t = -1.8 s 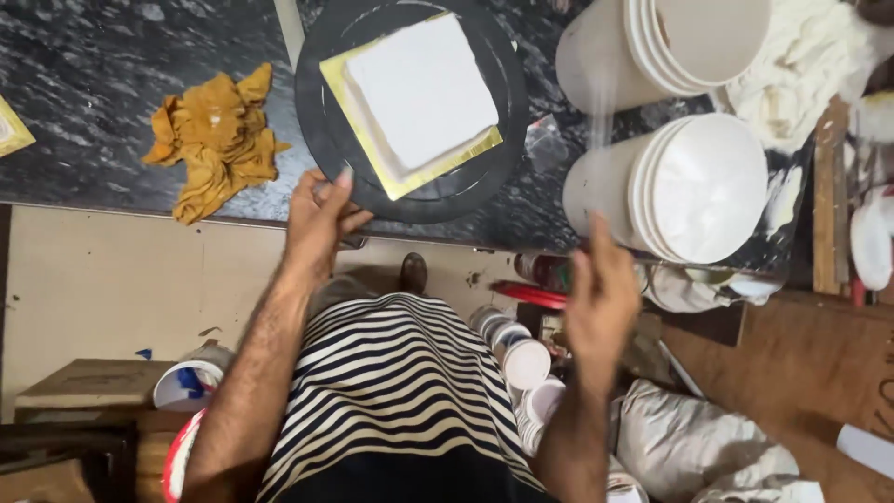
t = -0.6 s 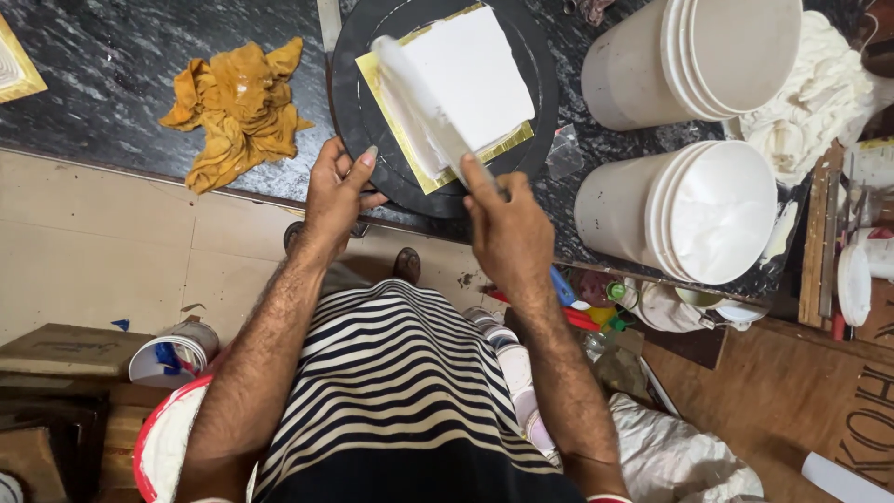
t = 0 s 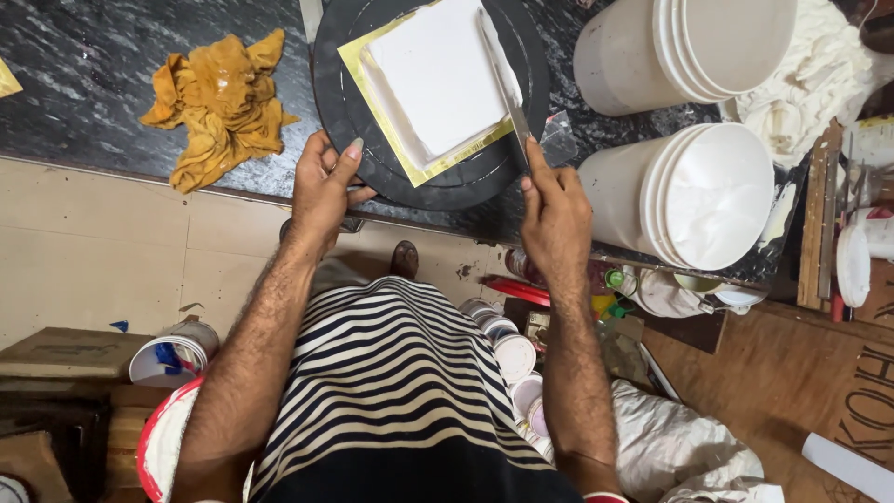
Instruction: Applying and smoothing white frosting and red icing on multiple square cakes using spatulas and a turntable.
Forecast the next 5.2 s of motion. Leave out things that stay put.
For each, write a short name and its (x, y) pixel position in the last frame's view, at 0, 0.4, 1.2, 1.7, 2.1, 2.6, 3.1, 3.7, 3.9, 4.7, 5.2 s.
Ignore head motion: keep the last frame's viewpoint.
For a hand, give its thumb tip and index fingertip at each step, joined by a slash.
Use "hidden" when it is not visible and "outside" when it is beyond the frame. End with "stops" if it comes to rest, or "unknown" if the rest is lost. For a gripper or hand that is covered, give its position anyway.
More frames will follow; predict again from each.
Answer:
long spatula with blue handle: (513, 109) (442, 128) (494, 137) (510, 190) (667, 300) (588, 157) (506, 89) (405, 135) (456, 100) (412, 131) (520, 116)
round black turntable: (432, 92) (432, 94) (429, 91) (424, 95) (413, 94) (433, 90) stops
white square cake on gold board: (437, 78) (440, 80) (439, 81) (432, 86) (422, 88) (441, 79) stops
left hand: (356, 146)/(353, 134) (358, 146)/(355, 136) (357, 144)/(355, 137) (349, 147)/(324, 130) (352, 149)/(344, 139) (356, 143)/(345, 132) stops
right hand: (527, 180)/(533, 139) (478, 201)/(473, 158) (511, 208)/(517, 171) (525, 269)/(524, 223) (629, 352)/(660, 323) (575, 246)/(596, 204) (511, 162)/(519, 118) (443, 201)/(433, 157) (481, 186)/(476, 143) (453, 200)/(441, 157) (531, 195)/(537, 156)

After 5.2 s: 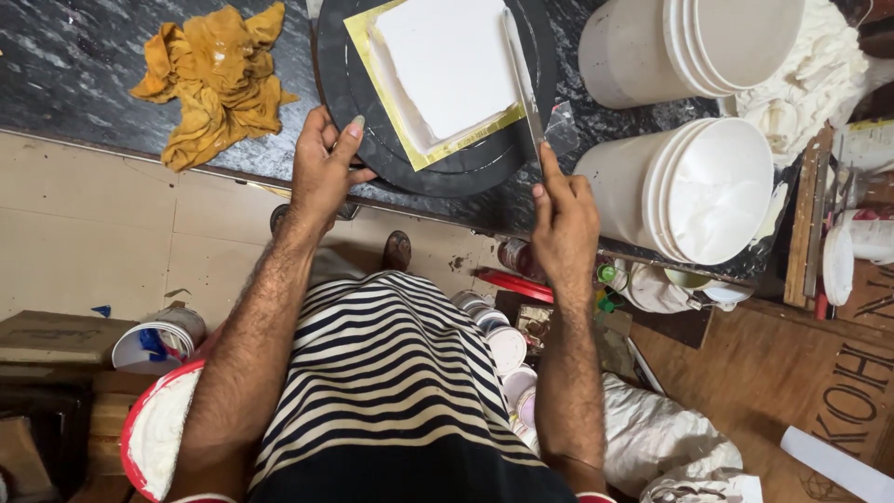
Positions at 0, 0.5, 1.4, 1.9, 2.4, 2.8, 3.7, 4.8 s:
long spatula with blue handle: (528, 105) (438, 145) (630, 300) (461, 120) (455, 170) (701, 244) (481, 121) (688, 264)
round black turntable: (436, 78) (437, 78) (428, 84) (430, 58) (434, 62) (423, 65) (430, 56) (428, 64)
left hand: (357, 124)/(352, 110) (358, 122)/(354, 109) (370, 148)/(339, 132) (378, 131)/(371, 117) (377, 129)/(371, 112) (329, 110)/(330, 109) (352, 88)/(354, 76) (345, 106)/(342, 91)
right hand: (536, 186)/(544, 146) (474, 222)/(470, 181) (600, 362)/(622, 323) (490, 200)/(483, 154) (490, 230)/(477, 194) (660, 293)/(696, 269) (503, 200)/(497, 156) (646, 311)/(682, 290)

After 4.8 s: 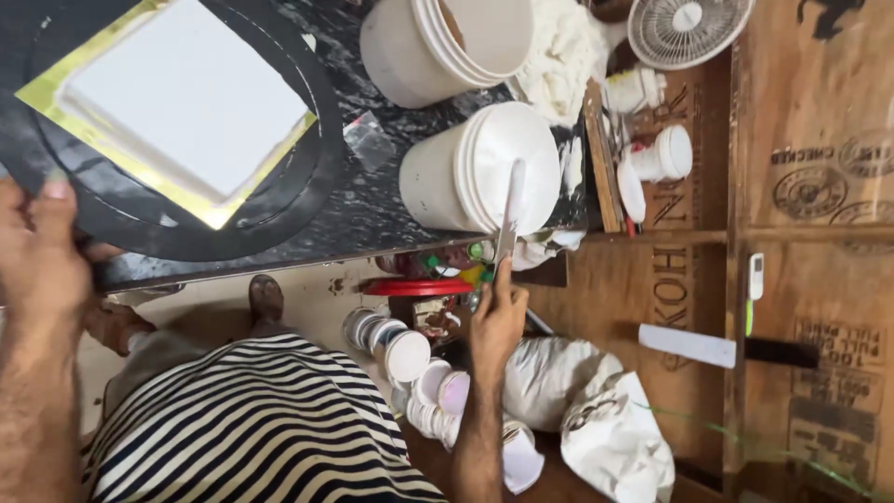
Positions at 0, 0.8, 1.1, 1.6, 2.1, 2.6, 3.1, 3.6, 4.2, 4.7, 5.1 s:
long spatula with blue handle: (507, 235) (300, 169) (242, 154) (288, 212) (498, 269) (411, 230) (234, 159) (316, 204) (530, 291) (601, 168) (563, 197)
round black turntable: (165, 106) (176, 95) (185, 85) (185, 94) (168, 106) (184, 104) (181, 95) (197, 109) (194, 122) (173, 106) (183, 107)
white square cake on gold board: (182, 101) (192, 88) (201, 83) (204, 87) (187, 107) (197, 90) (192, 89) (208, 92) (198, 109) (184, 98) (204, 100)
left hand: (57, 181)/(52, 162) (57, 164)/(63, 154) (55, 151)/(54, 140) (63, 163)/(56, 153) (6, 159)/(33, 156) (38, 158)/(62, 143) (54, 142)/(42, 125) (77, 153)/(69, 131) (78, 206)/(117, 209) (61, 167)/(52, 147) (88, 186)/(70, 168)
right hand: (489, 288)/(510, 259) (331, 256)/(319, 210) (304, 228)/(257, 189) (324, 280)/(305, 238) (480, 327)/(497, 292) (408, 298)/(405, 256) (291, 228)/(248, 192) (347, 272)/(332, 228) (536, 360)/(543, 322) (630, 180)/(628, 176) (578, 212)/(567, 200)

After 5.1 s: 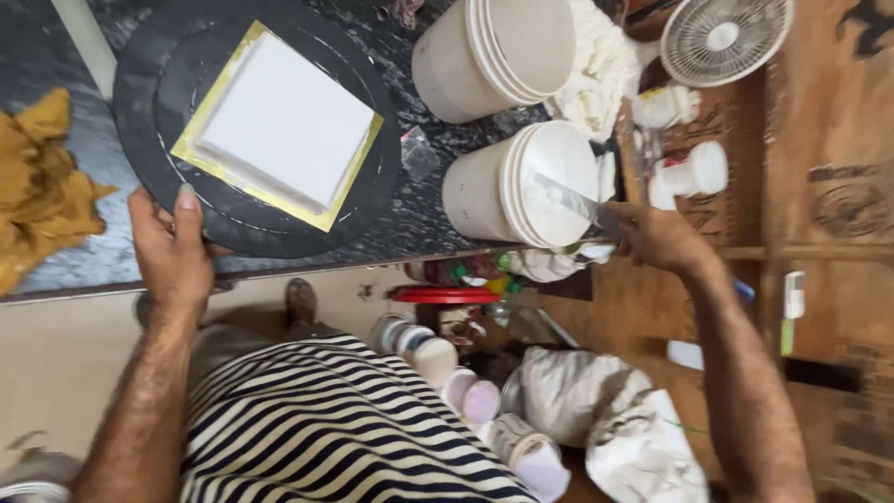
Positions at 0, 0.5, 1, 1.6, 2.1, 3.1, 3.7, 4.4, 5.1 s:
long spatula with blue handle: (594, 212) (578, 239) stops
round black turntable: (263, 129) (290, 141) (293, 149) (275, 149) (296, 146) (283, 145) (283, 145) (283, 145) (293, 135)
white square cake on gold board: (282, 123) (301, 136) (304, 145) (284, 147) (306, 145) (295, 142) (295, 142) (295, 142) (306, 132)
white triangular icing scraper: hidden (414, 84) (377, 90) (381, 109) (393, 103) hidden (214, 317) (91, 348) (425, 258)
crumpled orange cloth: (39, 189) (39, 189) (39, 189) (39, 189) (39, 189) (7, 189) (165, 310) (37, 293) outside
left hand: (187, 195)/(171, 180) (198, 213)/(164, 201) (204, 223)/(192, 218) (183, 219)/(167, 197) (207, 224)/(184, 214) (41, 183)/outside (125, 296)/(123, 267) (6, 289)/outside (136, 177)/(100, 149)
right hand: (608, 227)/(598, 215) (469, 235)/(473, 228) (374, 106)/(359, 70) (410, 175)/(413, 166) (371, 131)/(388, 126) (407, 255)/(407, 247) (252, 317)/(244, 299) (179, 331)/(204, 361) (421, 281)/(422, 290)

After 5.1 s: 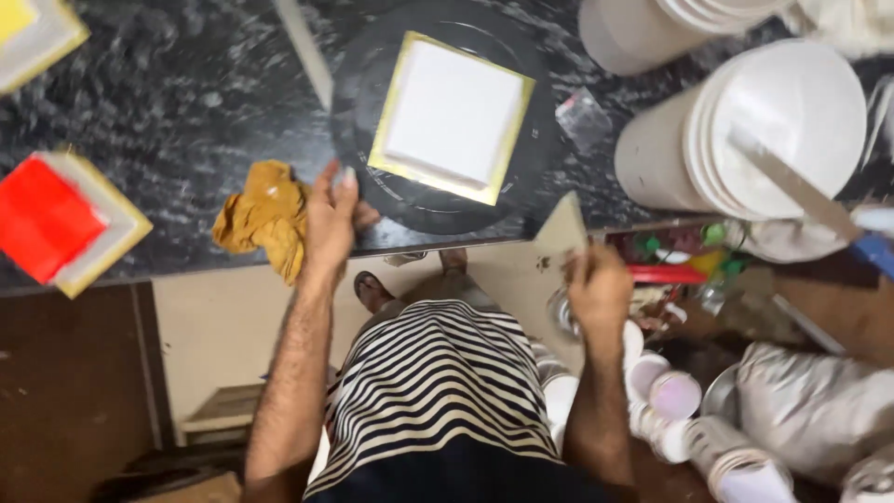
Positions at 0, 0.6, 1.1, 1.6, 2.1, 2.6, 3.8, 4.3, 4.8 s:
round black turntable: (444, 119) (475, 119) (467, 119) (465, 111) (452, 112) stops
white square cake on gold board: (453, 115) (479, 116) (471, 110) (471, 106) (457, 108) (472, 102) (455, 109) stops
white triangular icing scraper: (563, 229) (559, 95) (522, 128) (573, 213) (697, 201) (556, 84) (541, 157) (526, 106) (509, 159)
left hand: (340, 170)/(322, 151) (378, 181)/(370, 169) (373, 178)/(370, 168) (371, 174)/(366, 163) (420, 234)/(406, 221) (383, 204)/(373, 198) (426, 241)/(414, 228) (385, 242)/(374, 203) (393, 250)/(382, 207)
right hand: (575, 253)/(577, 262) (566, 136)/(569, 118) (525, 179)/(537, 152) (598, 250)/(601, 236) (709, 245)/(720, 224) (560, 129)/(568, 109) (551, 186)/(558, 168) (527, 139)/(536, 119) (522, 202)/(529, 180)

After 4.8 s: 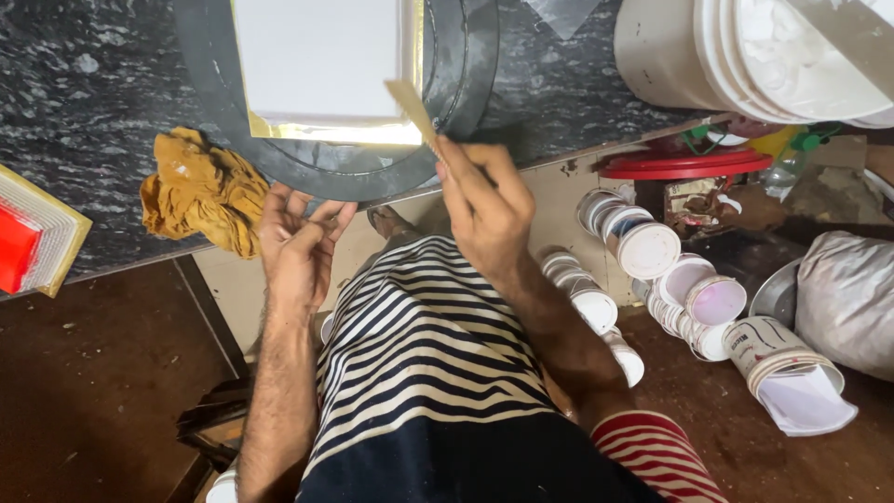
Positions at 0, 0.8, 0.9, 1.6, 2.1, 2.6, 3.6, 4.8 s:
white square cake on gold board: (324, 56) (330, 64) (330, 65) (322, 63) (331, 63) (332, 69) (333, 65) (345, 35)
white triangular icing scraper: (412, 109) (438, 30) (435, 27) (412, 137) (456, 49) (419, 46) (455, 29) (692, 144)
left hand: (322, 230)/(300, 178) (312, 226)/(285, 175) (310, 225)/(286, 179) (343, 233)/(328, 183) (328, 234)/(310, 188) (332, 236)/(311, 183) (306, 229)/(284, 177) (338, 187)/(314, 152)
right hand: (443, 164)/(443, 135) (461, 81)/(462, 51) (451, 73)/(452, 45) (444, 185)/(444, 161) (480, 94)/(480, 68) (450, 110)/(451, 82) (474, 71)/(475, 41) (709, 212)/(715, 187)

